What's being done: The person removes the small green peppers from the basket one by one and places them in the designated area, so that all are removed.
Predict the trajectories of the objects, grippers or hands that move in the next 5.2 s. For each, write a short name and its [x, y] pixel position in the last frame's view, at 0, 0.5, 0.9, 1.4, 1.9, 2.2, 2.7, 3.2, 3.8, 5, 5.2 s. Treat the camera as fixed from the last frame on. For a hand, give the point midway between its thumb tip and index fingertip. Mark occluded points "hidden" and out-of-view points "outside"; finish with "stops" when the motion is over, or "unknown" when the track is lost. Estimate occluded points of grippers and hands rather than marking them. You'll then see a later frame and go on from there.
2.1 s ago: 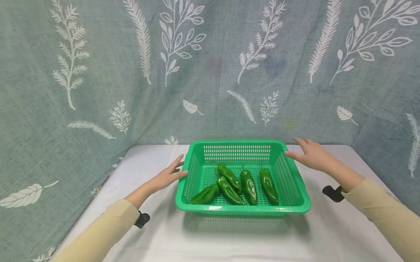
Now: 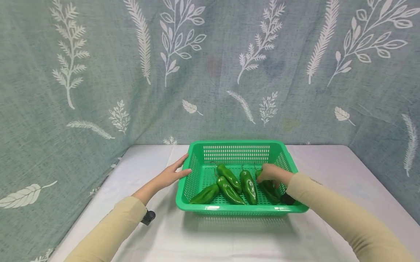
green pepper: [268, 187] [267, 185] [264, 177] [265, 165] [279, 155] [289, 153] [299, 150] [302, 153] [306, 161] [310, 172] [310, 172]
right hand: [252, 174] [251, 173] [248, 165] [251, 151] [265, 140] [274, 137] [285, 134] [289, 137] [293, 146] [297, 160] [297, 161]

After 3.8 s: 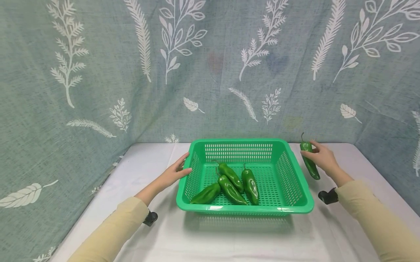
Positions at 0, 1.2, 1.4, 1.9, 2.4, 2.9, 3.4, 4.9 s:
green pepper: [310, 161] [314, 171] stops
right hand: [297, 145] [301, 159] [301, 160] [302, 160] [304, 152] [298, 141] [283, 136] [245, 152]

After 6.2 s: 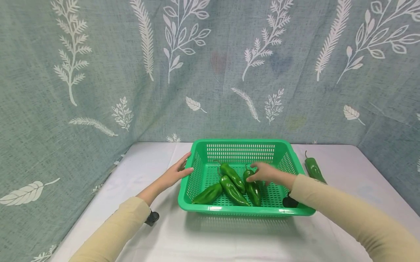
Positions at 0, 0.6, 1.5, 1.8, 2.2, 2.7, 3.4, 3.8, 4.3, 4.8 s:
green pepper: [253, 187] [252, 187] [254, 178] [255, 172] [256, 165] [265, 153] [289, 147] [302, 145] [320, 149] [326, 156]
right hand: [240, 173] [239, 175] [242, 164] [244, 159] [247, 152] [257, 140] [280, 132] [293, 130] [310, 134] [317, 141]

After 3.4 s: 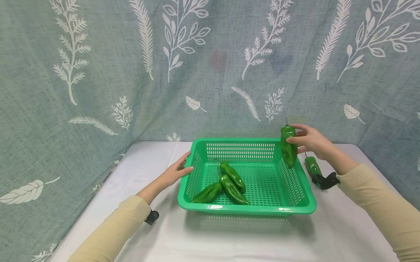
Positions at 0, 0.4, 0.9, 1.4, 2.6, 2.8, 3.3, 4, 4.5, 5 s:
green pepper: [289, 146] [303, 144] [320, 148] [327, 155] [328, 171] stops
right hand: [280, 131] [293, 129] [310, 133] [317, 140] [318, 157] [319, 160] [318, 162] [321, 151] [318, 136] [304, 129]

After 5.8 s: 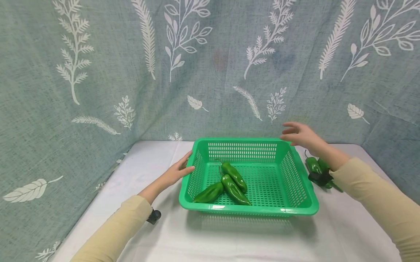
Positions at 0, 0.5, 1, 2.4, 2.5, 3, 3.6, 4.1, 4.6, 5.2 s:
green pepper: [234, 176] [234, 176] [234, 176] [236, 176] [236, 176] [236, 176] [237, 176] [239, 172] [241, 170] [248, 162]
right hand: [272, 129] [253, 138] [238, 147] [221, 168] [221, 169] [221, 171] [222, 171] [226, 168] [227, 165] [234, 157]

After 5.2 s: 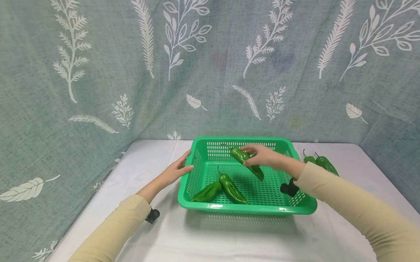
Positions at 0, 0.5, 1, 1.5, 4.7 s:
green pepper: [247, 162] [258, 151] [268, 142] [284, 134] [340, 168]
right hand: [234, 157] [244, 145] [255, 135] [271, 127] [330, 159]

